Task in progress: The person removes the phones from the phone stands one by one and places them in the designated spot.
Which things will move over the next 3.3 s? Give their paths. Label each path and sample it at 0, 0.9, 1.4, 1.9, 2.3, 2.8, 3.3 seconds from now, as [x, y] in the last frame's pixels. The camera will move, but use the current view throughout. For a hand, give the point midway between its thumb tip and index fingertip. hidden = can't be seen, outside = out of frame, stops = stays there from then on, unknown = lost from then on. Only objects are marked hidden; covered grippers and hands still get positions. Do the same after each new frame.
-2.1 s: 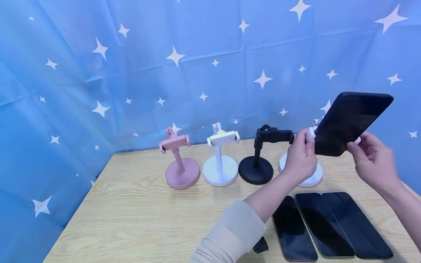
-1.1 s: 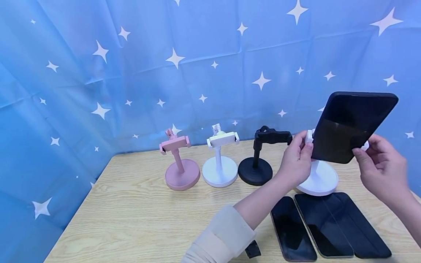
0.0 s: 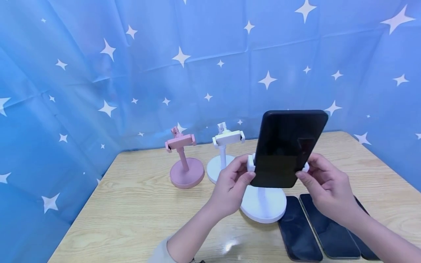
black smartphone: [287, 148] [268, 166] [266, 166] [264, 167] [260, 166] [257, 166] [256, 166]
white phone stand: [264, 189] [249, 201] [248, 201] stops
left hand: [262, 166] [243, 184] [243, 180] [258, 171] [259, 175] [256, 178] [256, 178]
right hand: [301, 164] [280, 182] [280, 179] [278, 163] [256, 156] [255, 147] [256, 147]

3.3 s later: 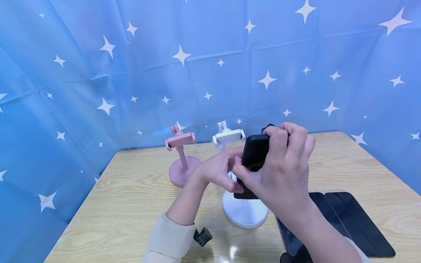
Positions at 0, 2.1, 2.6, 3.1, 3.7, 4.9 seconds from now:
black smartphone: [259, 164] hidden [257, 180] [285, 197] [322, 220] [381, 228]
white phone stand: [247, 201] [245, 195] [244, 196] [247, 193] [247, 192] [276, 184]
left hand: [257, 177] [255, 178] [258, 176] [257, 179] [259, 176] [299, 161]

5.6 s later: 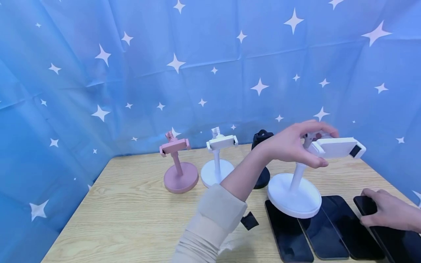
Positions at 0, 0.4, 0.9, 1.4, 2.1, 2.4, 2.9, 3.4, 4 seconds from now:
black smartphone: [391, 234] [390, 234] [388, 233] [388, 233] [385, 229] [385, 228] [383, 229] [381, 228] [379, 226]
white phone stand: [301, 174] [304, 166] [306, 160] [308, 161] [303, 160] stops
left hand: [337, 150] [346, 143] [354, 142] [351, 149] [341, 141] [340, 138] [339, 138] [337, 135] [335, 134]
right hand: [364, 212] [365, 212] [362, 211] [362, 210] [357, 205] stops

